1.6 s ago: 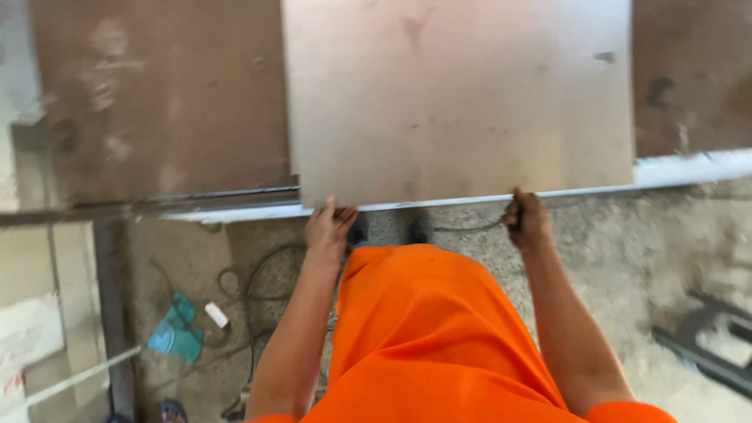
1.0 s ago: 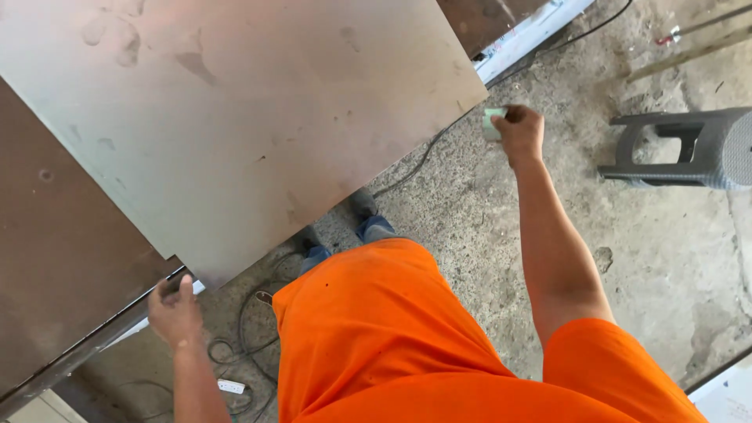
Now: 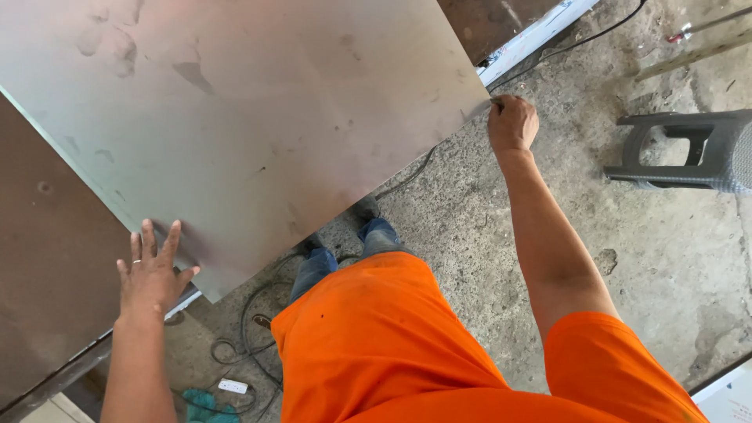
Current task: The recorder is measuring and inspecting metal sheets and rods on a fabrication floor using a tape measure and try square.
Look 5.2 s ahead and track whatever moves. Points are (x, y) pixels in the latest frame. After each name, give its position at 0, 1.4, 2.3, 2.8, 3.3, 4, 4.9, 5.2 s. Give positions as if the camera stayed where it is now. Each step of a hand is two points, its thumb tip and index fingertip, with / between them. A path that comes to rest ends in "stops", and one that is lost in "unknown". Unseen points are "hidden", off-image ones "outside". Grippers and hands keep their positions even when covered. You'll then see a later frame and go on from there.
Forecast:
square steel sheet with smudges: (241, 106) (237, 107) (244, 173) (220, 108) (234, 91) (214, 135) (270, 77) (237, 109)
small metal scribing gauge: (495, 102) (467, 118) (437, 166) (418, 195) (488, 105) hidden (358, 197) (292, 276)
left hand: (198, 270)/(177, 223) (191, 273)/(173, 204) (187, 277)/(165, 204) (186, 274)/(164, 205) (184, 276)/(164, 207) (184, 277)/(163, 207) (240, 311)/(227, 254) (251, 323)/(242, 317)
right hand: (496, 104)/(494, 102) (474, 120)/(473, 118) (229, 305)/(223, 295) (417, 200)/(411, 204) (489, 112)/(491, 108) (329, 228)/(321, 224) (360, 182)/(364, 178) (298, 255)/(302, 250)

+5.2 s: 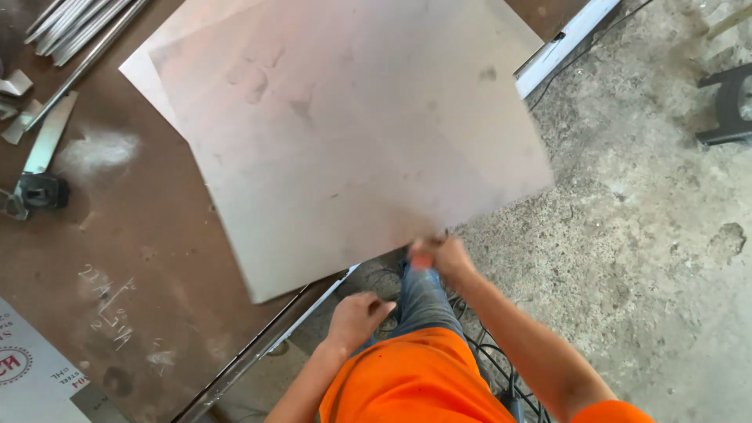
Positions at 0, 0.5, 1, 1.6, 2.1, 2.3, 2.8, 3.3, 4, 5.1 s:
square steel sheet with smudges: (347, 123) (333, 144) (357, 147) (385, 121) (357, 124) (350, 129) (357, 117) (359, 126) (349, 133) (324, 163)
small metal scribing gauge: (421, 257) (467, 231) (484, 259) (492, 234) (390, 286) (443, 242) (588, 97) (584, 92) hidden hidden
left hand: (392, 304)/(381, 301) (343, 285)/(351, 291) (371, 293)/(373, 304) (314, 274)/(311, 280) (351, 254)/(335, 231) (346, 245)/(320, 191) stops
right hand: (424, 235)/(424, 233) (473, 215)/(472, 217) (490, 244)/(490, 243) (476, 230)/(480, 234) (391, 273)/(395, 271) (453, 230)/(446, 232) (588, 99)/(590, 97) (587, 90)/(585, 90) (577, 103)/(568, 96) (394, 270)/(392, 265)

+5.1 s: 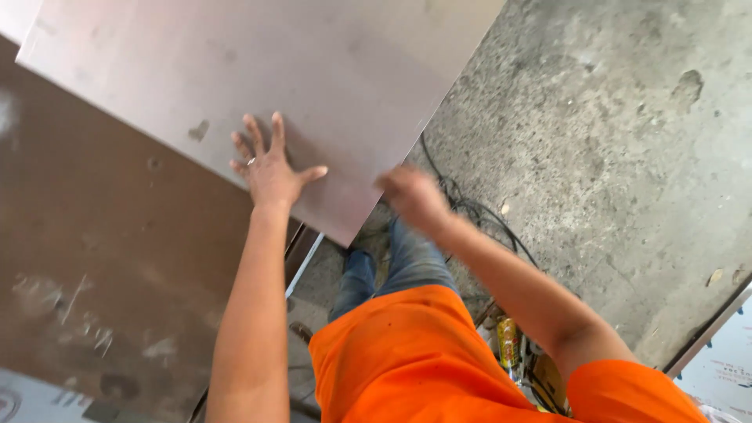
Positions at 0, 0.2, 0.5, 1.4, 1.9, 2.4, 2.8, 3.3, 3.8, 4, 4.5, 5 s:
square steel sheet with smudges: (270, 76) (277, 46) (301, 23) (309, 107) (337, 73) outside outside outside outside outside (273, 12) (303, 6)
steel sheet with notched corners: (14, 16) (14, 16) (14, 16) (14, 16) (14, 16) (14, 16) (14, 16) (14, 16) (14, 16) (14, 16) (312, 163) (337, 155)
small metal scribing gauge: hidden (527, 3) outside hidden hidden (429, 151) (420, 135) (400, 115) (416, 81) (412, 65) (410, 44) (422, 24)
left hand: (326, 174)/(275, 112) (324, 176)/(273, 117) (324, 175)/(274, 116) (324, 175)/(271, 115) (290, 170)/(241, 144) (250, 186)/(263, 200) (250, 189)/(273, 196) (214, 173)/(243, 186) (177, 134)/(200, 144) (178, 125)/(206, 143) (210, 162)/(216, 181) (266, 152)/(271, 168)
right hand: (389, 186)/(385, 181) (524, 8)/(515, 11) outside (411, 167)/(408, 165) (395, 204)/(395, 198) (428, 127)/(424, 126) (420, 114)/(418, 113) (400, 94)/(400, 91) (413, 57)/(412, 63) (411, 41)/(409, 48) (414, 15)/(409, 23) outside/(414, 1)

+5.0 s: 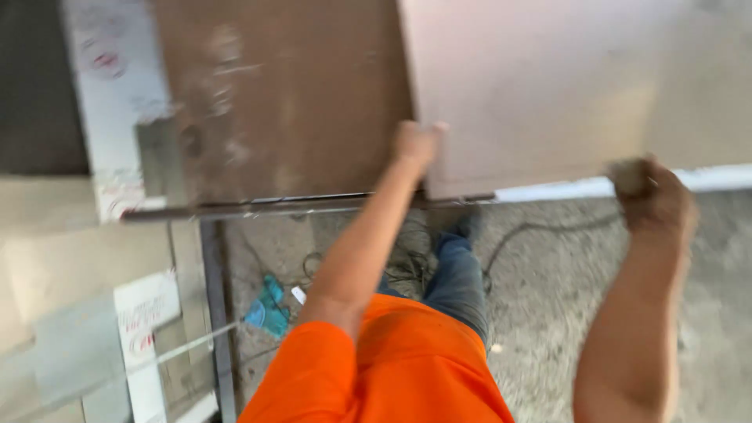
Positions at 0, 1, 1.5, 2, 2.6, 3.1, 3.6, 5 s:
square steel sheet with smudges: (576, 82) (555, 72) (566, 58) (565, 51) (558, 63) (513, 99) (492, 125) (533, 86)
steel sheet with notched corners: (482, 177) (523, 212) (547, 210) (620, 205) (609, 207) (524, 211) (529, 214) (570, 214)
small metal scribing gauge: (627, 179) (615, 200) outside outside outside hidden hidden hidden
left hand: (438, 128)/(426, 140) (469, 201)/(458, 143) (474, 165)/(472, 111) (481, 159)/(478, 106) (484, 159)/(481, 106) (486, 160)/(480, 107) (488, 163)/(479, 112) (481, 163)/(476, 111)
right hand: (653, 160)/(642, 160) (644, 196)/(640, 197) outside outside outside (613, 221)/(609, 219) (422, 255)/(425, 246) unknown

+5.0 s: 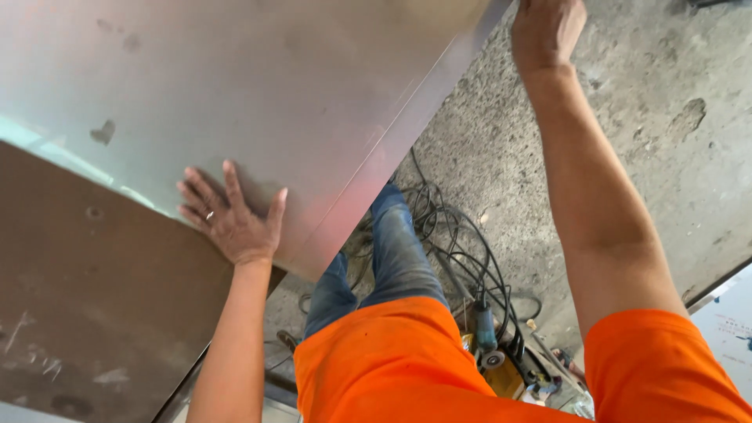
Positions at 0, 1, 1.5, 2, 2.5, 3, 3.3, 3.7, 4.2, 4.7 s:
square steel sheet with smudges: (241, 88) (184, 105) outside (280, 50) (299, 79) (310, 64) (312, 64) (314, 73) (290, 112) (288, 100)
steel sheet with notched corners: (399, 141) (400, 110) (385, 97) (362, 170) (268, 199) (180, 191) (196, 164) (183, 146) (390, 150) (390, 150)
small metal scribing gauge: hidden (392, 246) (482, 12) (475, 116) (375, 298) (473, 142) (494, 140) (500, 139) (481, 158) (474, 94)
left hand: (284, 191)/(223, 163) (281, 199)/(224, 167) (338, 220)/(294, 184) (298, 261)/(308, 225) (151, 266)/(135, 233) (332, 251)/(338, 270) (325, 237)/(329, 246) (319, 236)/(323, 243) (311, 269)/(324, 283) (318, 256)/(325, 261)

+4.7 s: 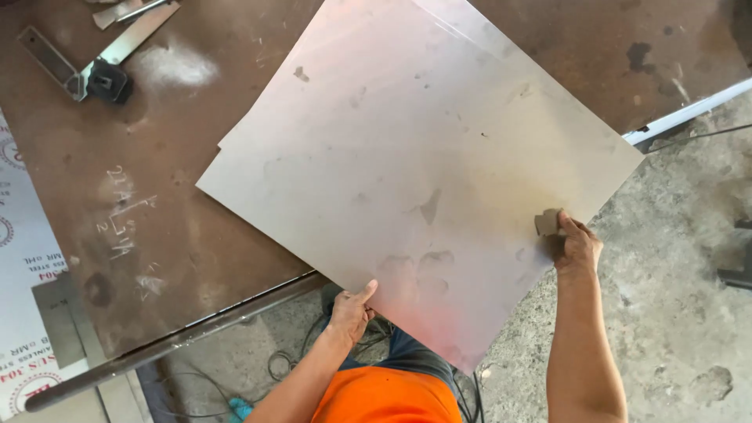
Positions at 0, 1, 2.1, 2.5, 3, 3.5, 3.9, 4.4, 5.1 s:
square steel sheet with smudges: (423, 165) (442, 141) (397, 101) (392, 120) (404, 122) (404, 126) (376, 144) (354, 190) (396, 131)
small metal scribing gauge: (548, 223) (372, 301) (525, 276) (586, 266) (626, 205) (613, 201) hidden hidden (631, 220)
left hand: (373, 282)/(374, 291) (365, 277)/(357, 293) (292, 203)/(280, 215) (320, 212)/(295, 218) (350, 241)/(340, 183) (353, 242)/(345, 182) (351, 241)/(342, 182) (356, 240)/(344, 183) (328, 264)/(346, 189)
right hand: (565, 213)/(563, 215) (400, 282)/(393, 282) (417, 287)/(419, 284) (596, 253)/(596, 248) (626, 203)/(627, 202) (615, 199)/(614, 204) (512, 241)/(511, 244) (372, 302)/(373, 294) (633, 222)/(629, 221)

